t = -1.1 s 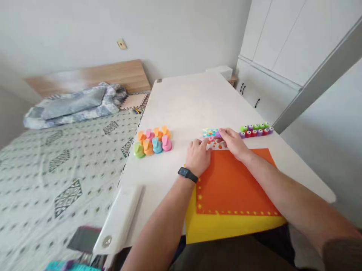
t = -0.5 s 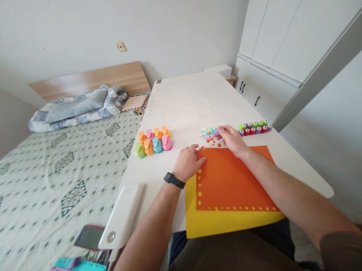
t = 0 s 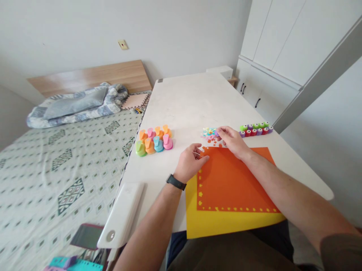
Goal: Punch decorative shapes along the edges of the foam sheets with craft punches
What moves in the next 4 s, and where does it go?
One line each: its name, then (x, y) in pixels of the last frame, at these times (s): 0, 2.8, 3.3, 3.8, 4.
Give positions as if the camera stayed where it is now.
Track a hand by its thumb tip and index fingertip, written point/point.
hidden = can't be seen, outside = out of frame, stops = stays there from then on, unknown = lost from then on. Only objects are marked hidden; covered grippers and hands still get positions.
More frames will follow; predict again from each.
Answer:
small purple craft punch: (217, 134) (141, 159) stops
small green craft punch: (244, 128) (244, 128) (242, 129) (236, 121) (223, 126)
orange foam sheet: (236, 178) hidden (245, 181) stops
right hand: (218, 130)/(216, 133) (161, 147)/(164, 141) (244, 125)/(247, 121) (238, 122)/(240, 121) (226, 126)/(228, 125)

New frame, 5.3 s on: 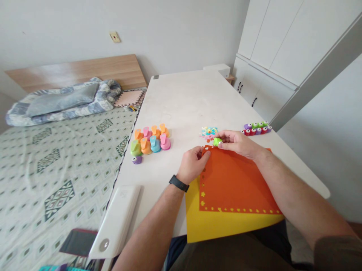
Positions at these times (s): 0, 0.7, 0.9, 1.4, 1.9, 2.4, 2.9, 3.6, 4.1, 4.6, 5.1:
left hand: (211, 152)/(208, 158) (210, 152)/(207, 159) (210, 152)/(207, 159) (210, 153)/(207, 159) (211, 152)/(208, 158) (211, 152)/(208, 158) (211, 153)/(208, 158) (211, 153)/(209, 159) (214, 152)/(209, 156) (219, 157)/(213, 153) (210, 151)/(209, 155)
right hand: (218, 147)/(213, 139) (218, 145)/(214, 136) (218, 146)/(213, 138) (217, 148)/(212, 140) (217, 150)/(210, 142) (217, 150)/(210, 142) (216, 151)/(210, 144) (215, 151)/(211, 145) stops

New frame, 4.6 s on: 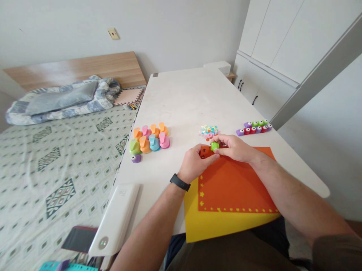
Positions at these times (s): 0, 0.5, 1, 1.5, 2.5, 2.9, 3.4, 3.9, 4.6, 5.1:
small green craft punch: (215, 146) (215, 146) (214, 146) (214, 146) (215, 146) (215, 146) (215, 148) (214, 148) (215, 141) (217, 135)
left hand: (218, 155)/(212, 151) (210, 150)/(208, 153) (210, 150)/(208, 153) (210, 150)/(209, 154) (210, 150)/(209, 154) (214, 151)/(210, 152) (218, 155)/(213, 151) (217, 155)/(212, 153) (213, 152)/(210, 154) (211, 151)/(211, 150)
right hand: (215, 152)/(211, 147) (215, 152)/(210, 146) (215, 151)/(209, 145) (215, 152)/(209, 146) (215, 152)/(210, 146) (215, 152)/(210, 147) (216, 153)/(210, 148) (215, 154)/(211, 150) (215, 144)/(212, 139) (220, 132)/(216, 136)

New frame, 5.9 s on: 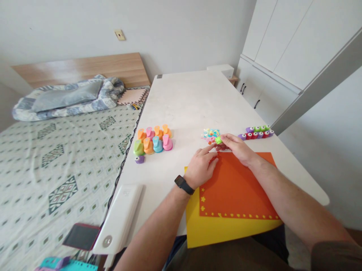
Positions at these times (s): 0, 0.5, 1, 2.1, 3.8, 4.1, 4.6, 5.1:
small green craft punch: (218, 140) (218, 141) (220, 138) (155, 159) (147, 158) stops
small purple craft punch: (249, 129) (249, 129) (249, 129) (249, 129) (249, 129) (249, 129) (249, 130) (231, 133)
left hand: (217, 160)/(221, 157) (217, 160)/(222, 158) (216, 159)/(219, 155) (210, 159)/(214, 156) unknown
right hand: (221, 137)/(218, 142) (221, 137)/(218, 142) (223, 135)/(220, 139) (151, 165)/(151, 160) (162, 147)/(164, 141) (229, 121)/(231, 116) (249, 130)/(252, 130) unknown

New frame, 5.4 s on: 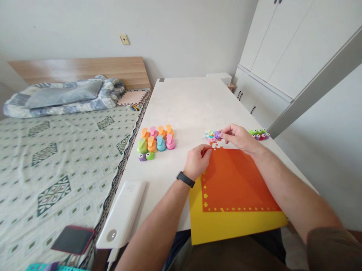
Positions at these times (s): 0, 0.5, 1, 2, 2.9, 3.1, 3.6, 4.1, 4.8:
small purple craft punch: (218, 135) (220, 141) (220, 148) stops
left hand: (210, 150)/(213, 149) (210, 150)/(212, 148) (210, 150)/(212, 148) (212, 151)/(214, 150) (212, 151)/(214, 150) (214, 152)/(214, 150) (218, 156)/(213, 149) (213, 153)/(213, 151) (213, 153)/(213, 151)
right hand: (219, 136)/(223, 135) (221, 147)/(217, 140) (220, 153)/(215, 145) (220, 155)/(214, 148) (219, 156)/(215, 150) stops

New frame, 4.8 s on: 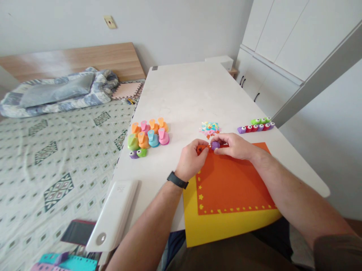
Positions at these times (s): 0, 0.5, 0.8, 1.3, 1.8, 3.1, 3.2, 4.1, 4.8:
small purple craft punch: (215, 145) (215, 146) (215, 146) (214, 147) (214, 147) (215, 143) (216, 139) (218, 134) (217, 134)
left hand: (208, 149)/(208, 146) (209, 149)/(208, 144) (219, 154)/(212, 144) (218, 154)/(213, 146) (217, 154)/(213, 146) (212, 151)/(209, 144) (209, 151)/(209, 144) (214, 152)/(215, 144) (214, 154)/(216, 139)
right hand: (215, 153)/(211, 146) (215, 153)/(211, 147) (217, 153)/(212, 149) (216, 153)/(211, 148) (216, 153)/(210, 148) (215, 149)/(211, 144) (216, 145)/(212, 141) (220, 127)/(216, 136) (219, 128)/(215, 137)

